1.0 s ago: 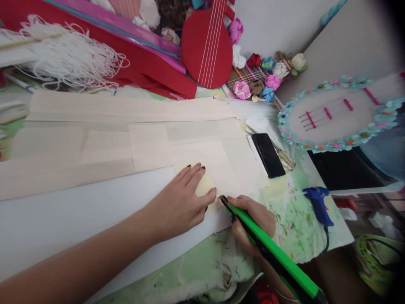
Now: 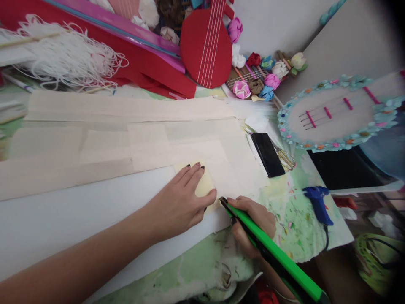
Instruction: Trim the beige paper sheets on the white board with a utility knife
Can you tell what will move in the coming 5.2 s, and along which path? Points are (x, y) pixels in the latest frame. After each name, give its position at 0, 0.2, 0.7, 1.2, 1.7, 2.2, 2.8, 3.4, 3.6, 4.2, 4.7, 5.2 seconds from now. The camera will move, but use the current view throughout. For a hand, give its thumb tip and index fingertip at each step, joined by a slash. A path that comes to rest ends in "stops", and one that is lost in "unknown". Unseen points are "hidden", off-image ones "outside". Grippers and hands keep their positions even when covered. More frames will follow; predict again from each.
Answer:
green utility knife: (270, 250) (269, 250) (270, 252) (272, 253) (270, 251) (272, 255) (272, 256) (271, 257) (272, 259) (261, 240) (254, 162) (217, 142)
right hand: (240, 218)/(229, 205) (240, 219)/(229, 206) (241, 222)/(229, 208) (243, 223)/(231, 209) (241, 222)/(231, 207) (242, 224)/(232, 210) (242, 225)/(231, 211) (241, 227)/(232, 212) (242, 226)/(233, 212) (237, 208)/(234, 193) (221, 157)/(213, 138) (183, 150)/(189, 152)

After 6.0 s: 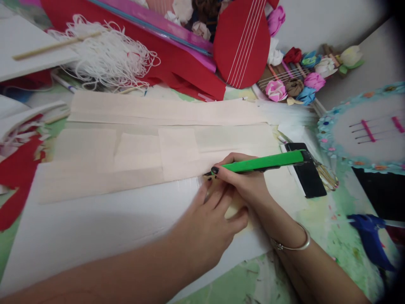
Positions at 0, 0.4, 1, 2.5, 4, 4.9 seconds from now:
green utility knife: (258, 164) (258, 165) (260, 164) (264, 162) (269, 164) (272, 161)
right hand: (213, 168)/(218, 172) (213, 168)/(217, 172) (215, 167)/(221, 172) (218, 165)/(226, 172) (222, 165)/(230, 173) (226, 163)/(235, 170)

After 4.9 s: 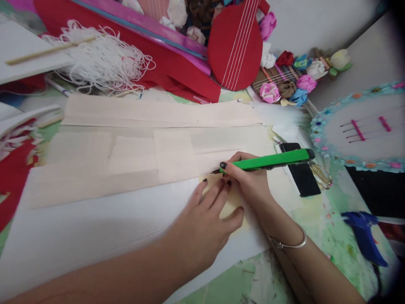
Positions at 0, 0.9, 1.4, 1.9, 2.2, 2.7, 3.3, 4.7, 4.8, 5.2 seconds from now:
green utility knife: (265, 161) (264, 162) (264, 162) (267, 161) (266, 161) (265, 163) (268, 161) (272, 158) (273, 158) (275, 157)
right hand: (220, 164)/(229, 171) (220, 165)/(229, 171) (220, 166)/(229, 172) (223, 164)/(232, 172) (222, 164)/(231, 172) (222, 165)/(230, 173) (224, 165)/(234, 172) (229, 163)/(238, 170) stops

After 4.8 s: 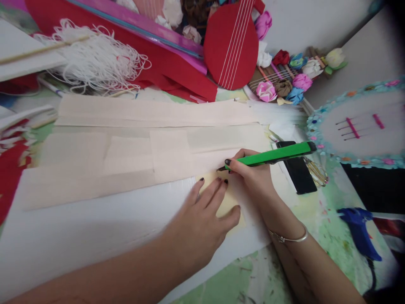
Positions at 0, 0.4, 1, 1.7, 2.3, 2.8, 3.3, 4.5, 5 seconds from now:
green utility knife: (268, 156) (271, 155) (272, 155) (274, 154) (274, 153) (274, 152) (277, 152) (329, 184) (295, 170)
pale yellow paper template: (225, 203) (225, 202) (225, 202) (225, 203) (225, 202) (225, 202) (224, 203) (115, 225) (115, 225)
left hand: (225, 226)/(237, 208) (225, 227)/(236, 209) (225, 226)/(237, 209) (226, 226)/(237, 209) (225, 226)/(236, 208) (226, 226)/(237, 209) (226, 224)/(236, 208) (219, 224)/(223, 220) (238, 216)/(235, 220)
right hand: (226, 160)/(235, 169) (228, 159)/(237, 168) (231, 158)/(239, 167) (234, 158)/(241, 165) (234, 157)/(242, 165) (235, 156)/(243, 165) (241, 151)/(250, 160) (296, 154)/(290, 148) (279, 160)/(282, 161)

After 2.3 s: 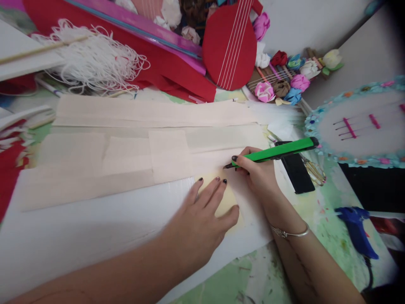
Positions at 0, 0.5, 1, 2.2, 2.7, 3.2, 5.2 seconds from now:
green utility knife: (272, 153) (272, 152) (275, 152) (326, 183) (293, 170) (286, 172) (365, 191)
pale yellow paper template: (223, 202) (223, 202) (224, 204) (110, 231) stops
left hand: (224, 226)/(235, 208) (225, 226)/(235, 209) (225, 223)/(234, 208) (218, 224)/(222, 220) (236, 216)/(234, 219) (239, 221)/(242, 222) (239, 210)/(241, 209)
right hand: (233, 157)/(241, 165) (233, 156)/(241, 164) (240, 151)/(249, 160) (293, 154)/(288, 147) (277, 160)/(280, 161) (273, 159)/(279, 160) (323, 153)/(328, 150)

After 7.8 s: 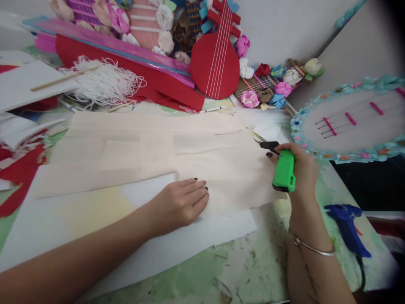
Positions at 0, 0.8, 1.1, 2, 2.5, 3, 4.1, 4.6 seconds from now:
green utility knife: (284, 171) (230, 221) (207, 243) (193, 239) stops
large beige paper sheet: (157, 153) (151, 143) (150, 142) (152, 147) (151, 147) (151, 149) stops
left hand: (204, 197)/(209, 198) (188, 182)/(195, 182) (188, 182)/(194, 181) (197, 186)/(203, 180) (204, 178)/(206, 181) (206, 179)/(209, 180) (206, 185)/(207, 186) (207, 186)/(208, 185)

